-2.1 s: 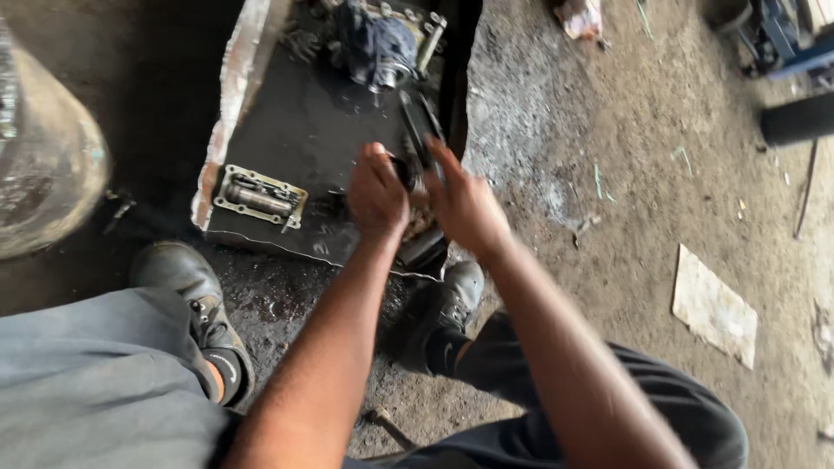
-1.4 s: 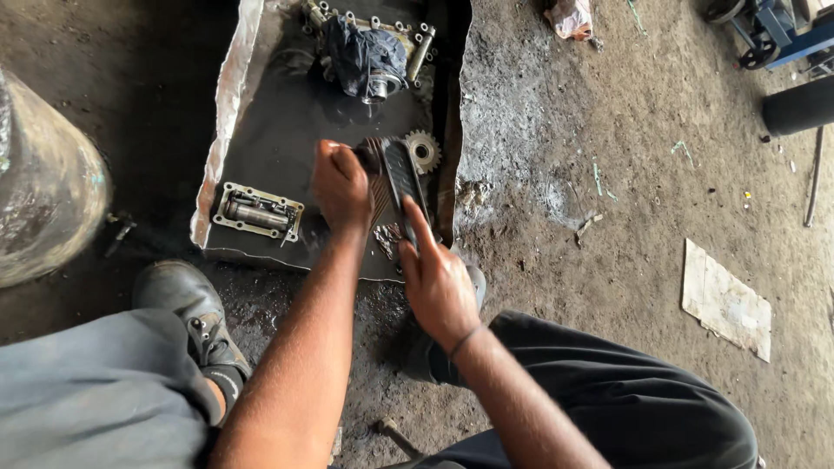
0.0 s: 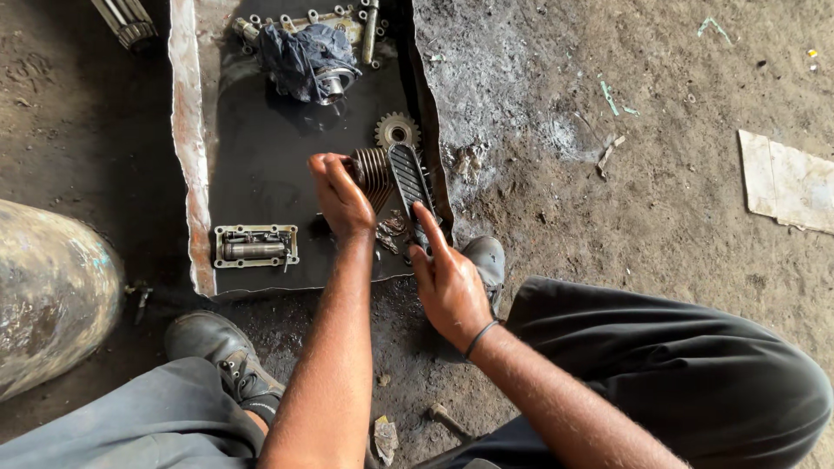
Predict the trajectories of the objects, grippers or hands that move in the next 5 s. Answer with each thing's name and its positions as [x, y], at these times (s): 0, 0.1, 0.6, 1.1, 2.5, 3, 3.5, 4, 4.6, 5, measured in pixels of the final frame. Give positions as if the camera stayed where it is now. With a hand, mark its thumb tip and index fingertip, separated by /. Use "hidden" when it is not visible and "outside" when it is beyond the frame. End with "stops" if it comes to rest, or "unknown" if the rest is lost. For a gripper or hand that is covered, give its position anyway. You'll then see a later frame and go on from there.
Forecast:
finned metal oil cooler core: [373, 176] [375, 172] [371, 176] [369, 183] [327, 158] [346, 155] [346, 168] [340, 178] [294, 166] [300, 166]
dark scrub brush: [412, 190] [409, 175] [401, 187] [427, 150] [387, 176] [391, 176] [391, 186] [392, 181] [360, 193] [320, 181]
left hand: [328, 155]/[344, 161] [336, 161]/[347, 161] [339, 165]/[348, 161] [323, 168]/[334, 166] [269, 117]/[277, 122] [303, 111]/[297, 120] [317, 127]/[306, 138] [329, 135]/[303, 156] [252, 122]/[226, 128] [223, 122]/[243, 132]
right hand: [413, 252]/[424, 199] [412, 236]/[421, 187] [405, 249]/[415, 196] [423, 189]/[430, 153] [383, 232]/[394, 184] [382, 202]/[392, 180] [383, 210]/[390, 184] [385, 205]/[393, 183] [363, 213]/[366, 194] [322, 243]/[333, 200]

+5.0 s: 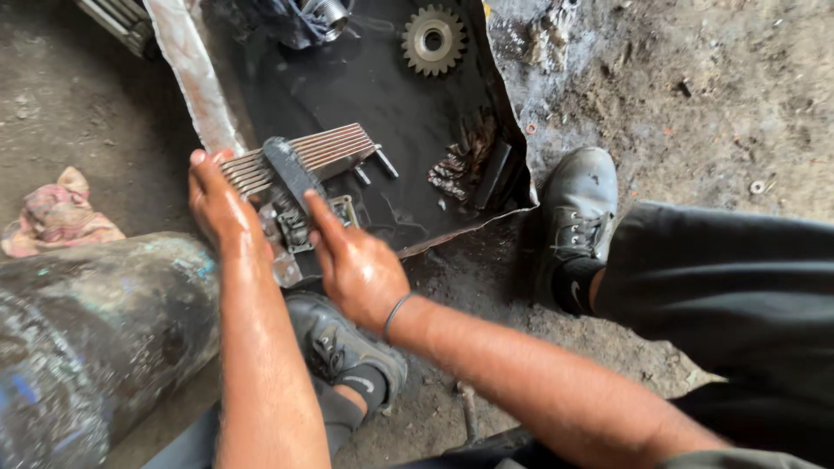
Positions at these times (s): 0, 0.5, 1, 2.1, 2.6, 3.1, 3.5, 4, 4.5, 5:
dark scrub brush: [297, 180] [345, 146] [363, 139] [384, 131] [361, 138] [333, 151] [312, 163] [332, 150] [337, 147] [366, 138]
left hand: [194, 157]/[229, 150] [217, 150]/[240, 157] [223, 148]/[244, 146] [222, 143]/[239, 143] [219, 149]/[238, 146] [207, 151]/[236, 147] [209, 142]/[238, 139] stops
right hand: [326, 243]/[321, 194] [363, 204]/[359, 155] [377, 196]/[372, 146] [383, 164]/[385, 124] [381, 187]/[372, 136] [357, 211]/[353, 159] [339, 235]/[336, 184] [356, 222]/[353, 165] [357, 211]/[353, 162] [376, 191]/[372, 149]

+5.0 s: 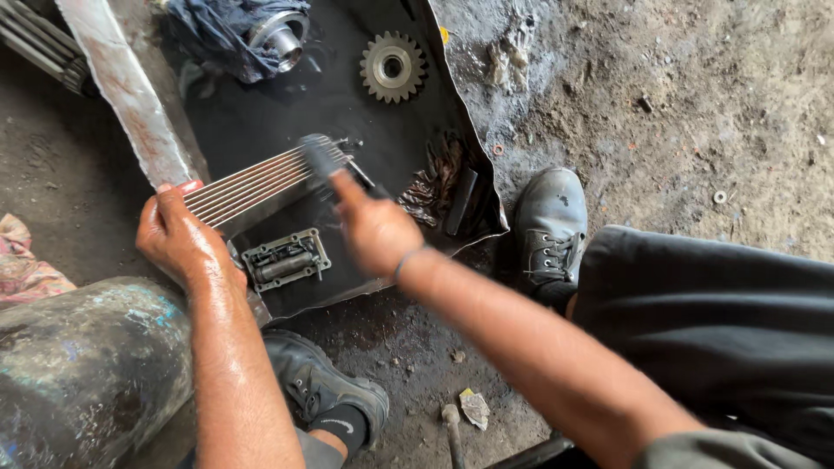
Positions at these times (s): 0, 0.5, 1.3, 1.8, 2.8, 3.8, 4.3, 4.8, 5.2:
finned metal oil cooler core: [261, 184] [261, 179] [266, 179] [258, 188] [269, 171] [267, 174] [274, 205] [267, 211] [256, 208]
dark scrub brush: [328, 164] [344, 152] [232, 219] [338, 151] [275, 177] [341, 122] [273, 189] [276, 192] [293, 167]
left hand: [158, 184]/[191, 181] [165, 181]/[195, 176] [156, 187]/[193, 178] [164, 194]/[195, 182] [161, 196]/[207, 194] [166, 195]/[207, 201] [206, 236]/[226, 236] [175, 228]/[235, 235] [195, 218]/[211, 219]
right hand: [343, 218]/[336, 175] [355, 193]/[350, 157] [298, 287]/[270, 223] [357, 184]/[354, 152] [318, 229]/[300, 178] [354, 146]/[356, 118] [299, 229]/[293, 186] [303, 229]/[295, 187] [316, 211]/[316, 173]

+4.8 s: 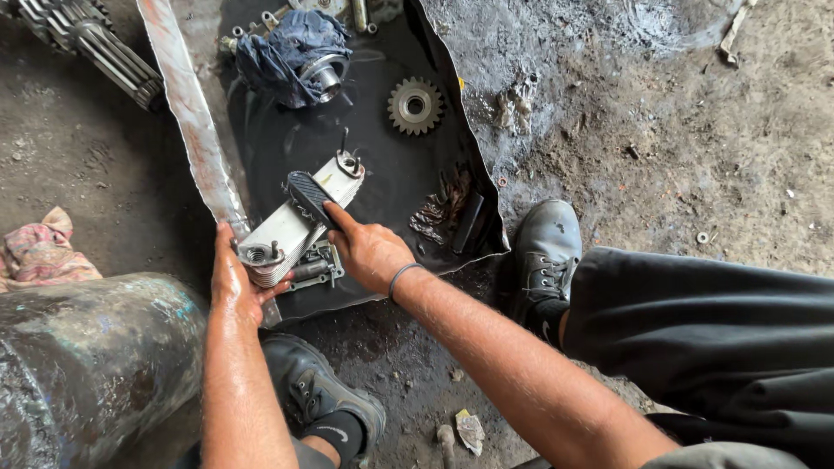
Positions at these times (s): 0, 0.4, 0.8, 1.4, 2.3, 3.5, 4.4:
finned metal oil cooler core: [301, 220] [297, 212] [297, 218] [289, 223] [304, 190] stops
dark scrub brush: [315, 201] [333, 181] [347, 183] [335, 189] [300, 207] [336, 192] [363, 184]
left hand: [223, 224]/[270, 238] [248, 213]/[257, 219] [232, 212]/[255, 223] [207, 204]/[245, 226] [215, 161]/[244, 165] [205, 173]/[234, 181] [205, 184]/[233, 189]
right hand: [334, 234]/[332, 199] [347, 221]/[350, 189] [356, 216]/[360, 186] [346, 227]/[351, 194] [321, 258]/[322, 209] [349, 251]/[352, 207] [368, 228]/[369, 204]

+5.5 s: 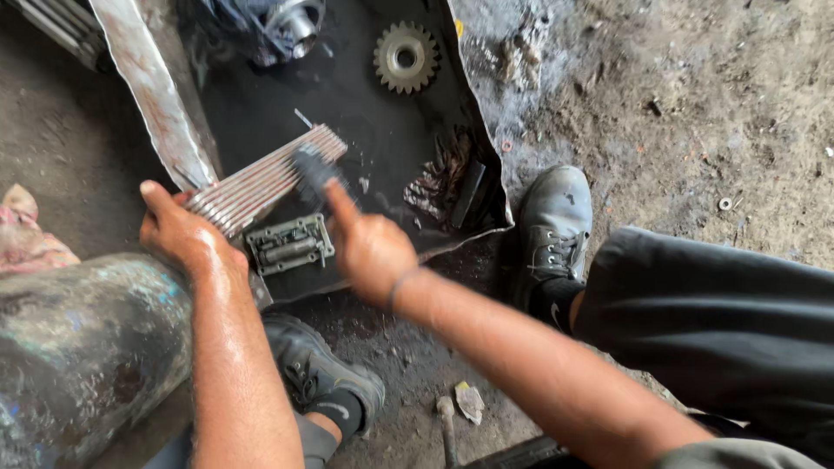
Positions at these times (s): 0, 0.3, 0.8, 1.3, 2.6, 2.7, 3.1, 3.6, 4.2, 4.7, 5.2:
finned metal oil cooler core: [267, 181] [263, 184] [258, 178] [265, 182] [255, 189] [251, 192] [254, 191] [259, 196] [261, 196] stops
dark scrub brush: [319, 176] [353, 151] [344, 146] [262, 221] [312, 167] [284, 190] [318, 166] [272, 213] [312, 172] [280, 185] [273, 185]
left hand: [140, 188]/[189, 190] [135, 191]/[185, 194] [134, 188]/[182, 192] [141, 198]/[191, 195] [139, 215]/[179, 212] [135, 217]/[177, 212] [135, 217]/[174, 208] [146, 220]/[182, 211] [146, 222]/[188, 216] [143, 226]/[186, 226] [147, 222]/[181, 201]
right hand: [341, 234]/[343, 184] [353, 181]/[354, 150] [355, 177]/[356, 144] [291, 283]/[285, 225] [328, 222]/[315, 168] [319, 250]/[297, 187] [345, 216]/[330, 166] [295, 276]/[281, 217] [334, 218]/[321, 177] [306, 238]/[281, 187] [328, 245]/[291, 188]

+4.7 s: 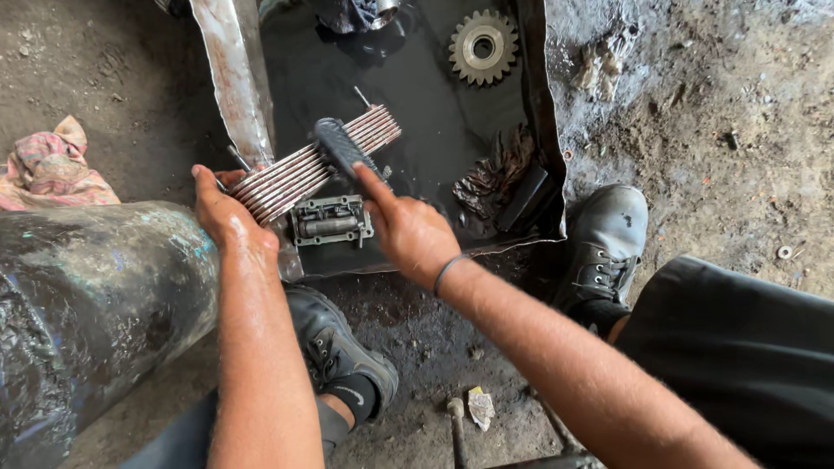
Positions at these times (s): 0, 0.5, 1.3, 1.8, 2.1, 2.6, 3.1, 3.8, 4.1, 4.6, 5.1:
finned metal oil cooler core: [314, 165] [314, 165] [310, 165] [322, 163] [314, 167] [312, 172] [316, 168] [334, 164] [357, 143] [384, 117] [361, 153]
dark scrub brush: [345, 154] [336, 152] [308, 167] [268, 209] [341, 149] [339, 156] [435, 127] [449, 121] [451, 79] [459, 10] [393, 45]
left hand: [192, 172]/[232, 179] [197, 169]/[233, 153] [194, 170]/[232, 149] [198, 167]/[233, 146] [195, 171]/[233, 151] [193, 186]/[232, 179] [193, 146]/[222, 172] [252, 180]/[238, 196] [273, 193]/[288, 190] [343, 176]/[360, 175] [250, 131]/[299, 109]
right hand: [359, 211]/[346, 156] [378, 222]/[354, 158] [346, 240]/[331, 186] [321, 276]/[294, 214] [376, 218]/[362, 162] [372, 226]/[363, 171] [436, 156]/[444, 132] [434, 127]/[424, 142] [419, 106]/[415, 112] [377, 140]/[425, 73] [368, 191]/[408, 77]

